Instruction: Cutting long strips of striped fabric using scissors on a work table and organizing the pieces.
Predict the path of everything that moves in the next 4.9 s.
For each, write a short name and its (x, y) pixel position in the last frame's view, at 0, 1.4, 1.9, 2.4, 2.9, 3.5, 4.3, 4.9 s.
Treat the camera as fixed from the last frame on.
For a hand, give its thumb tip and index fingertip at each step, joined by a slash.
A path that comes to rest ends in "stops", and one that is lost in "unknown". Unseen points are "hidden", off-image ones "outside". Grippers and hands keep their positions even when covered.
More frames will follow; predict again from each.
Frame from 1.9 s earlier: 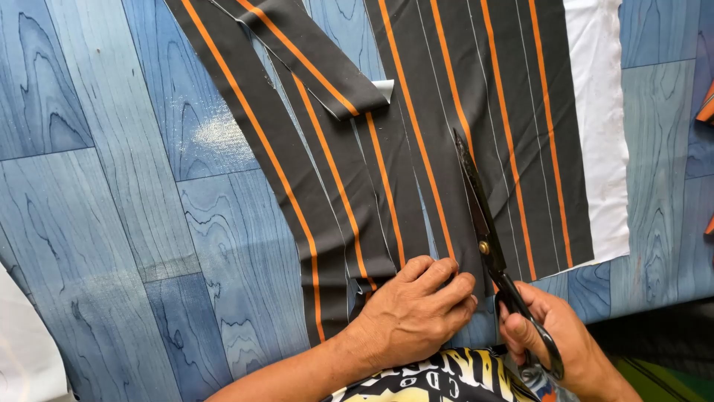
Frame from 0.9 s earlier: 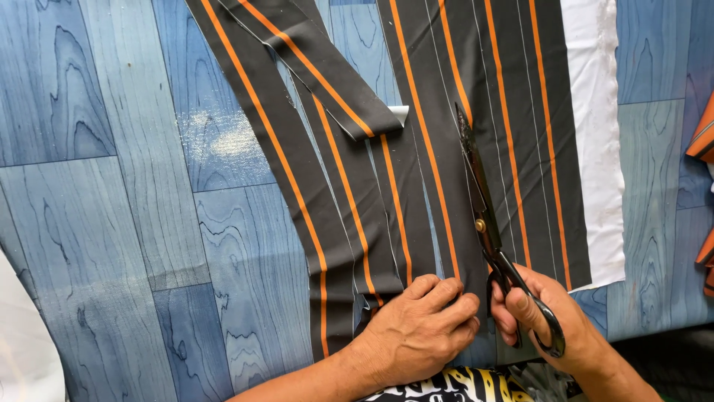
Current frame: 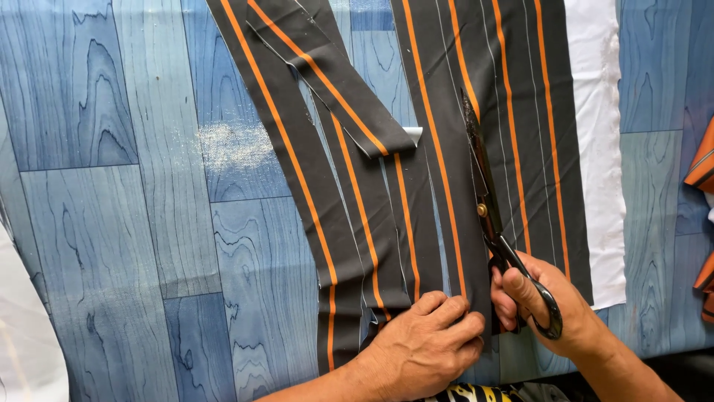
black tailor's scissors: (483, 210) (475, 149) (474, 153) (471, 135) (465, 121) (466, 121) (459, 96) (455, 71)
left hand: (473, 334)/(468, 344) (472, 330)/(465, 348) (472, 334)/(466, 350) (471, 335)/(465, 354) stops
right hand: (509, 272)/(494, 289) (510, 201)/(492, 231) (502, 207)/(489, 231) (504, 183)/(487, 216) (503, 164)/(478, 204) (505, 163)/(478, 202) (499, 135)/(477, 182) (495, 106)/(476, 157)

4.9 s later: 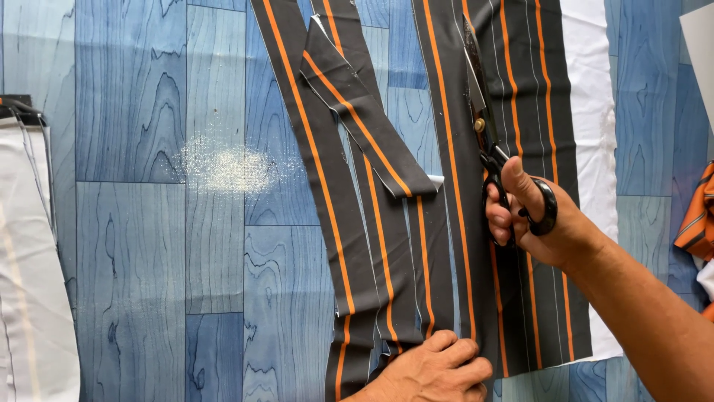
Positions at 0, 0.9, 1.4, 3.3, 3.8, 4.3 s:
black tailor's scissors: (480, 125) (476, 97) (476, 71) (464, 28) (464, 4) outside
left hand: (484, 377)/(473, 393) (487, 375)/(478, 375) (487, 373)/(478, 381) (475, 372)/(485, 379) (472, 363)/(477, 374) unknown
right hand: (516, 158)/(492, 200) (503, 126)/(494, 167) (512, 94)/(491, 143) (487, 45)/(486, 93) (489, 16)/(483, 72) (473, 19)/(489, 59)

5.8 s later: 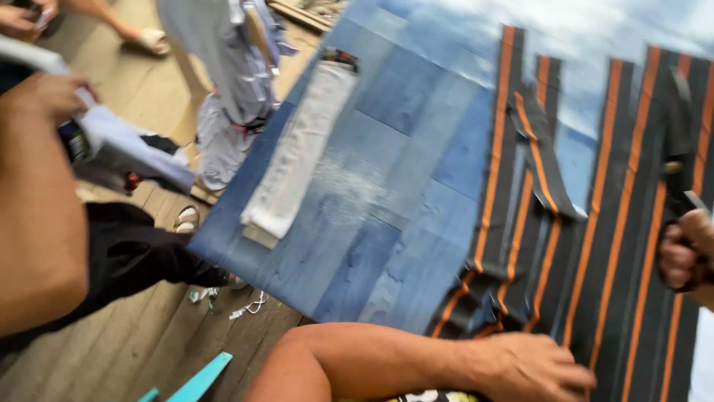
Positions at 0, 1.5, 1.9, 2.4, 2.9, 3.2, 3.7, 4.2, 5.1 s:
black tailor's scissors: (673, 169) outside outside outside outside outside outside outside outside
left hand: (560, 394)/(580, 397) outside outside outside/(680, 398) outside/(681, 397) outside outside outside outside
right hand: (709, 220)/(713, 239) outside outside outside outside outside outside outside outside

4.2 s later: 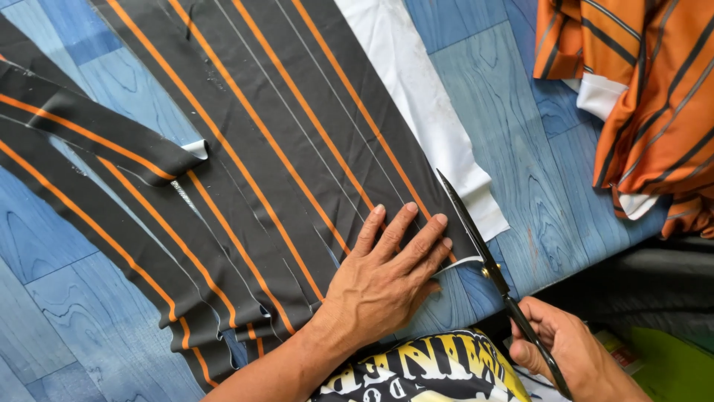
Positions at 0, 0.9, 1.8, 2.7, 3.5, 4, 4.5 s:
black tailor's scissors: (491, 270) (485, 250) (470, 216) (449, 176) (446, 164) (436, 141) (415, 113)
right hand: (510, 349)/(521, 344) (497, 319)/(516, 327) (486, 283)/(504, 293) (467, 241)/(487, 254) (462, 229)/(486, 241) (448, 205)/(482, 221) (437, 174)/(462, 195)

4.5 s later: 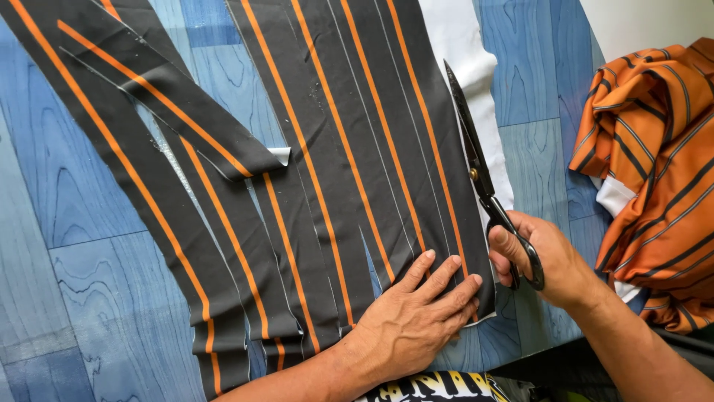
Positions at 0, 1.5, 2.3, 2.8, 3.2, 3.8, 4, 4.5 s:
black tailor's scissors: (476, 174) (469, 144) (460, 118) (452, 89) (451, 82) (441, 63) (439, 47) (434, 31)
right hand: (490, 232)/(500, 254) (480, 197)/(498, 220) (473, 166)/(491, 192) (474, 131)/(477, 167) (472, 121)/(477, 161) (459, 103)/(477, 138) (463, 79)/(465, 125) (450, 71)/(469, 107)

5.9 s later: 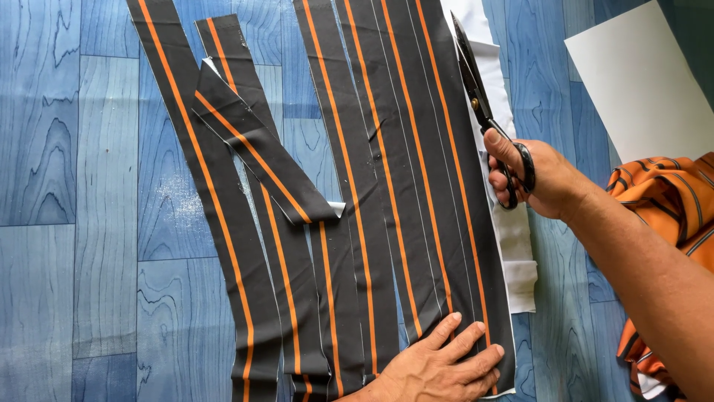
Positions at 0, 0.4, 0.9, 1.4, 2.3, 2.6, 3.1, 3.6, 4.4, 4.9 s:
black tailor's scissors: (476, 104) (473, 101) (471, 81) (469, 65) (464, 39) (465, 39) (463, 27) (463, 32) (470, 19) (464, 18)
left hand: (482, 391)/(500, 373) (484, 391)/(500, 375) (478, 388)/(499, 377) (475, 395)/(500, 379) (484, 376)/(506, 369) (480, 378)/(509, 370) (488, 379)/(507, 361) (489, 378)/(507, 362) (489, 380)/(516, 361) (489, 377)/(514, 359)
right hand: (488, 131)/(494, 166) (478, 132)/(496, 160) (479, 105)/(489, 142) (476, 87)/(485, 125) (472, 57)/(484, 95) (472, 61)/(485, 94) (473, 44)/(483, 87) (469, 54)/(483, 89) (482, 31)/(487, 82) (473, 32)/(483, 78)

